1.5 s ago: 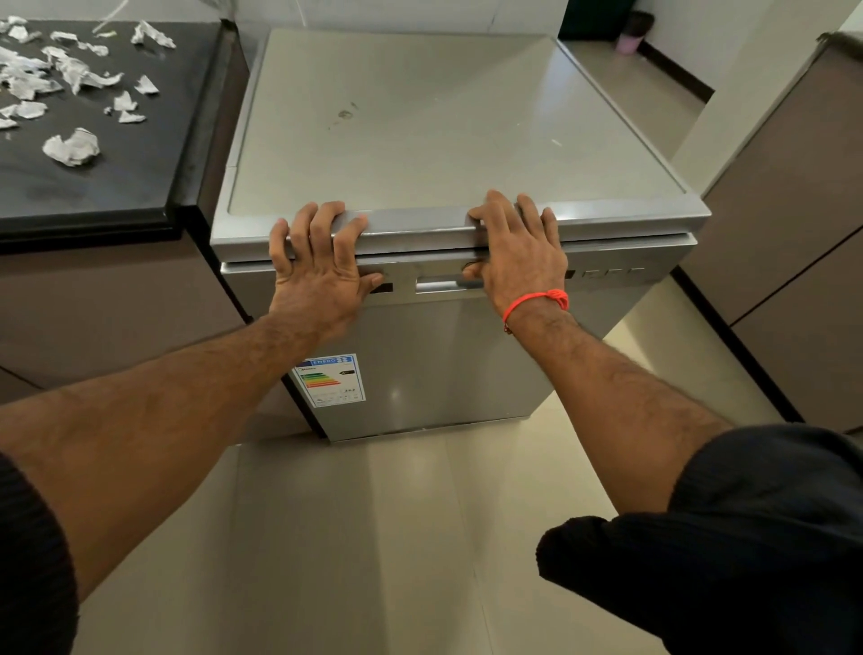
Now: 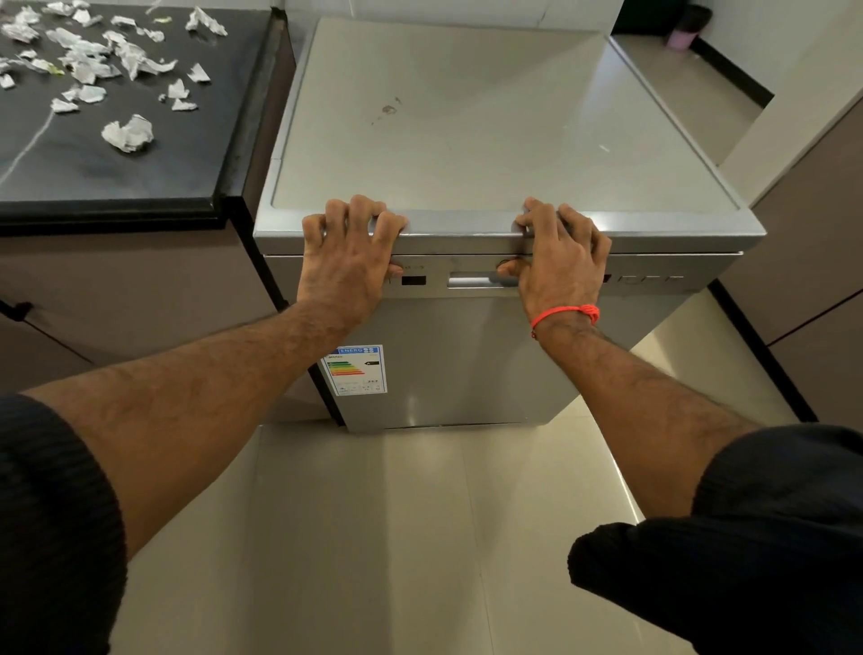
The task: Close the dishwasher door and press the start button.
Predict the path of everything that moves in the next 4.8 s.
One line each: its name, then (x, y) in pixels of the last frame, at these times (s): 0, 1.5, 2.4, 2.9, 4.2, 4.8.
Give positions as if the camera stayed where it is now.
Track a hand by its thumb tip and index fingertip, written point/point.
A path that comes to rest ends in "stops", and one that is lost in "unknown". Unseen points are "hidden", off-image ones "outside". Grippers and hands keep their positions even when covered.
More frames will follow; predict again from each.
left hand: (391, 268)/(387, 225) (318, 215)/(350, 212) outside outside (288, 62)/(284, 27) (270, 235)/(290, 190)
right hand: (508, 270)/(526, 217) (505, 207)/(510, 197) outside outside (366, 28)/(360, 48) (412, 226)/(393, 201)

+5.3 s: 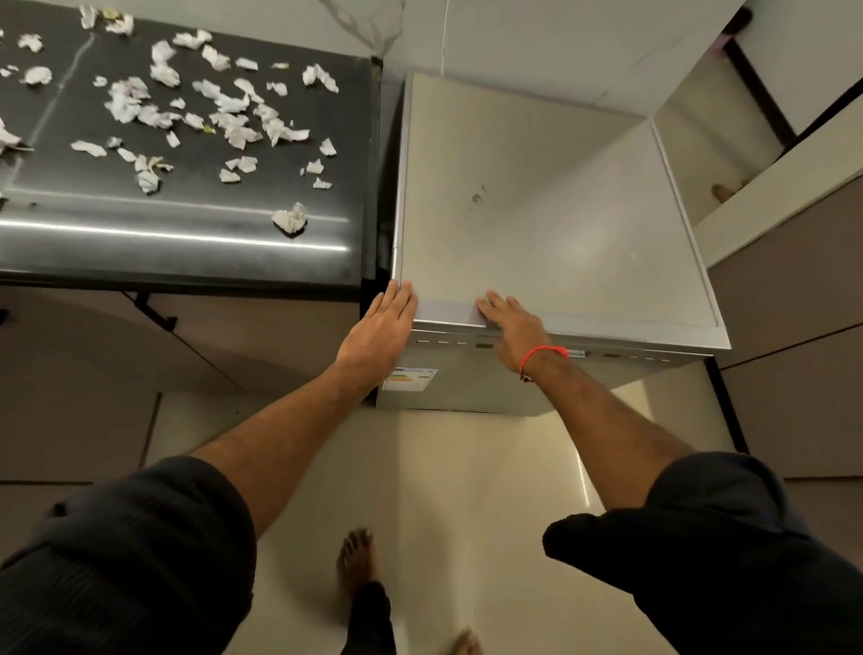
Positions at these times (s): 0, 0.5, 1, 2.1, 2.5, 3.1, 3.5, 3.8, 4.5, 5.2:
left hand: (388, 337)/(408, 286) (406, 349)/(407, 295) (430, 348)/(408, 297) (426, 347)/(417, 303) (429, 350)/(419, 307) (452, 354)/(413, 308) (447, 346)/(411, 307) stops
right hand: (511, 343)/(480, 297) (500, 357)/(483, 303) (498, 345)/(486, 306) (504, 349)/(491, 306) (505, 352)/(491, 311) (509, 354)/(534, 312) (508, 352)/(534, 310) (507, 351)/(535, 312) (512, 356)/(534, 315) (513, 357)/(533, 315)

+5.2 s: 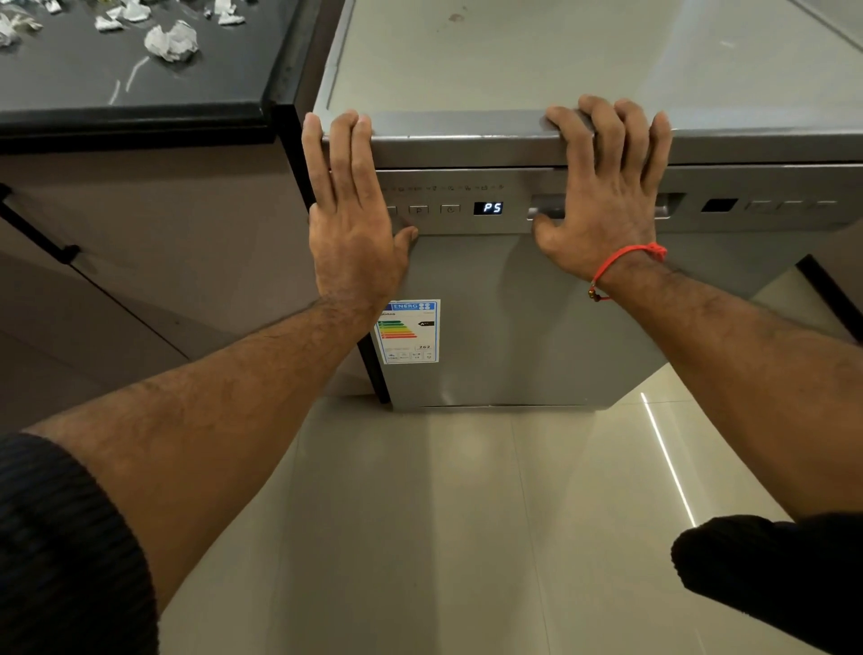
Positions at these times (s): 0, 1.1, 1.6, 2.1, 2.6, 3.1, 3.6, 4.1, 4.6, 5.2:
left hand: (423, 224)/(347, 127) (612, 284)/(670, 179) (699, 244)/(704, 130) (689, 257)/(695, 132) (574, 249)/(612, 135) (405, 247)/(406, 127) (380, 210)/(399, 120) (382, 212)/(415, 107) (360, 170)/(414, 116) (86, 43)/outside
right hand: (540, 217)/(560, 116) (706, 334)/(732, 244) (756, 303)/(852, 207) (725, 310)/(802, 223) (721, 269)/(696, 215) (643, 237)/(653, 120) (657, 236)/(656, 121) (689, 186)/(651, 121) (696, 101)/(668, 116) (267, 78)/(258, 76)

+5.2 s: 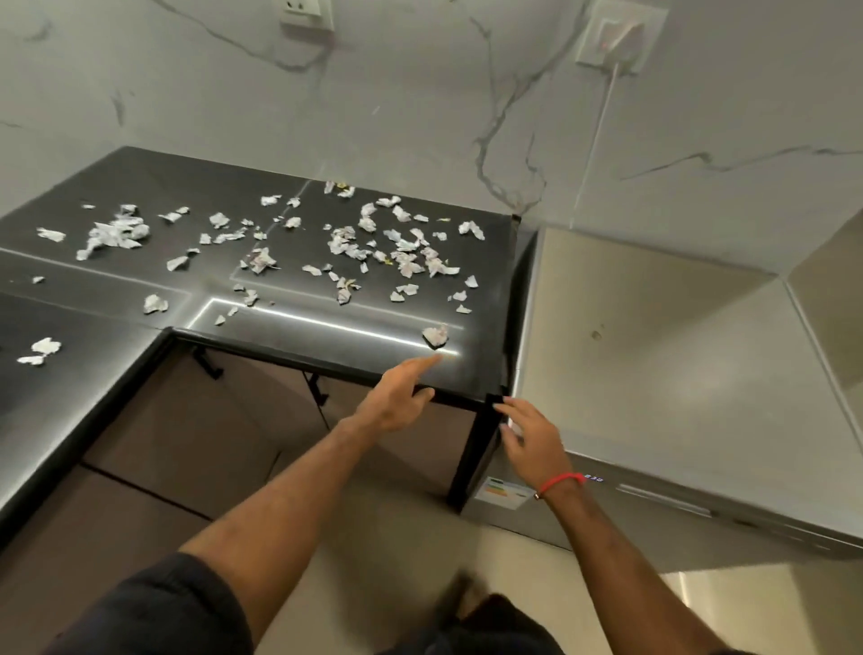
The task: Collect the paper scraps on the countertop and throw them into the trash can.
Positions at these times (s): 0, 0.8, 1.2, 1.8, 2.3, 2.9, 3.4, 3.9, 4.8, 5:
large crumpled paper wad: (434, 336) (374, 306) (345, 308) (317, 297) (319, 295) hidden hidden hidden hidden hidden
bunch of white paper scraps: (378, 251) (378, 251) (378, 251) (380, 255) (365, 260) (347, 255) (329, 263) (322, 267) (305, 259) (289, 261)
left hand: (430, 394)/(439, 355) (364, 335)/(365, 312) (314, 315)/(319, 284) (243, 307)/(215, 298) (328, 304)/(311, 271) (339, 306)/(331, 274) (297, 300)/(291, 271) (297, 302)/(292, 275) (285, 289)/(283, 259) (285, 278)/(289, 246)
right hand: (505, 429)/(496, 412) (381, 314)/(379, 299) (352, 301)/(362, 283) (371, 278)/(394, 257) (350, 277)/(374, 260) (346, 267)/(354, 249) (314, 299)/(338, 274) (395, 253)/(417, 240) (350, 263)/(380, 255) (300, 263)/(318, 246)

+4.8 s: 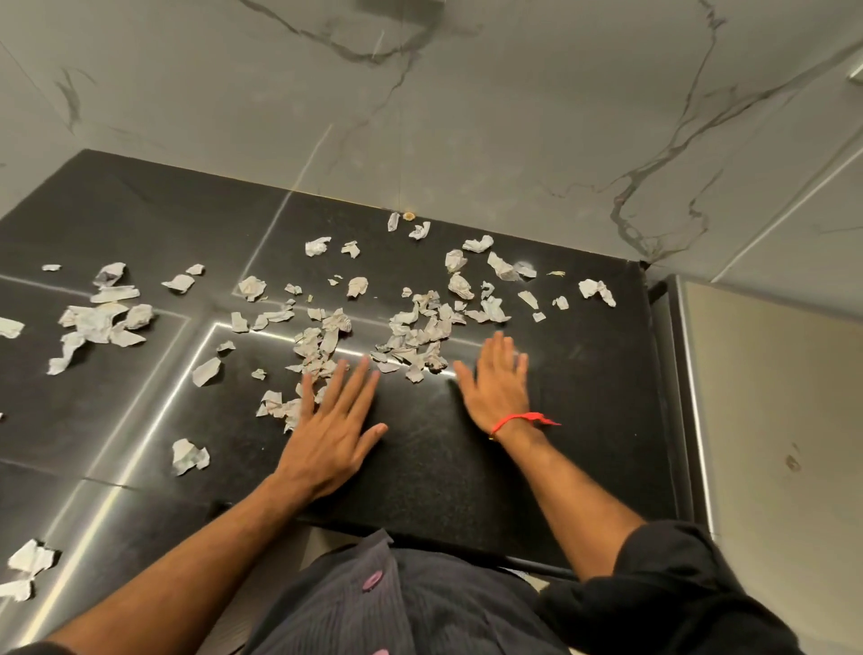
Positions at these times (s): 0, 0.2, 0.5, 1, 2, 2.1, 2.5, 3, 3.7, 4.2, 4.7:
bunch of white paper scraps: (378, 338) (360, 346) (347, 342) (342, 338) (334, 343) (329, 339) (329, 339) (278, 346) (273, 352) (279, 351) (273, 359)
left hand: (382, 424)/(371, 370) (386, 415)/(384, 359) (388, 410)/(383, 365) (468, 389)/(458, 346) (454, 382)/(432, 296) (468, 356)/(449, 289) (452, 334)/(443, 298) (399, 347)/(384, 305) (403, 325)/(389, 293) (414, 288)/(398, 261) (365, 323)/(340, 292)
right hand: (458, 364)/(489, 340) (392, 370)/(409, 336) (474, 357)/(476, 331) (502, 332)/(515, 306) (491, 331)/(496, 287) (499, 328)/(509, 293) (509, 314)/(513, 294) (469, 274)/(486, 258) (460, 247)/(475, 232) (442, 261)/(433, 234) (370, 255)/(375, 239)

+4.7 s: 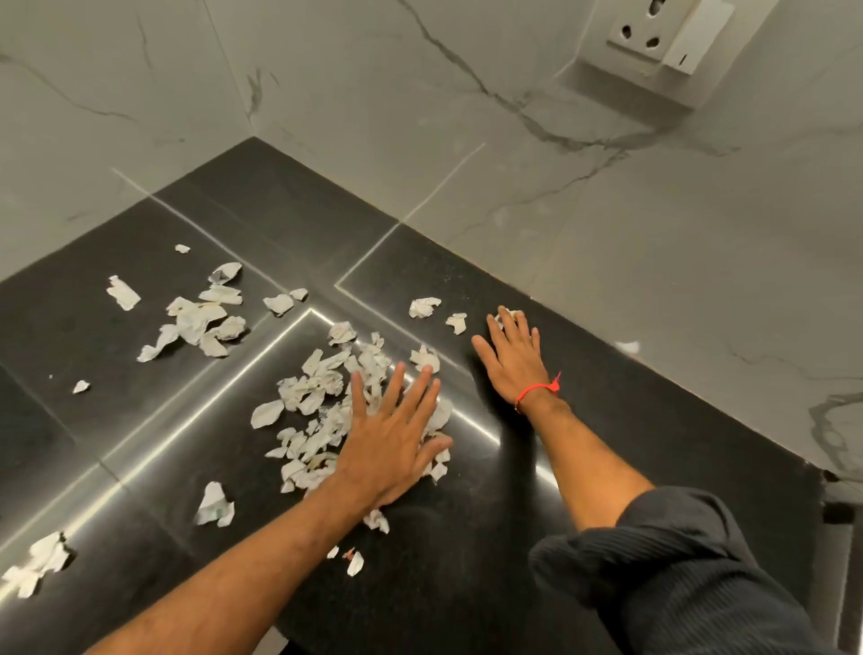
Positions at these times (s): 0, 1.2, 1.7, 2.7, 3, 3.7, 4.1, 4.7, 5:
bunch of white paper scraps: (337, 405) (343, 441) (325, 443) (324, 418) (306, 430) (288, 411) (297, 409) (227, 350) (220, 343)
left hand: (441, 435)/(427, 381) (277, 590)/(213, 523) (278, 555)/(256, 467) (288, 481)/(257, 414) (330, 534)/(300, 444) (289, 523)/(278, 451) (380, 530)/(401, 475) (266, 439)/(272, 391) (265, 439)/(270, 390)
right hand: (475, 343)/(487, 321) (337, 536)/(370, 456) (331, 521)/(395, 450) (340, 458)/(379, 403) (353, 484)/(385, 425) (349, 419)/(360, 398) (415, 433)/(418, 413) (420, 330)/(447, 307) (327, 349)/(354, 325)

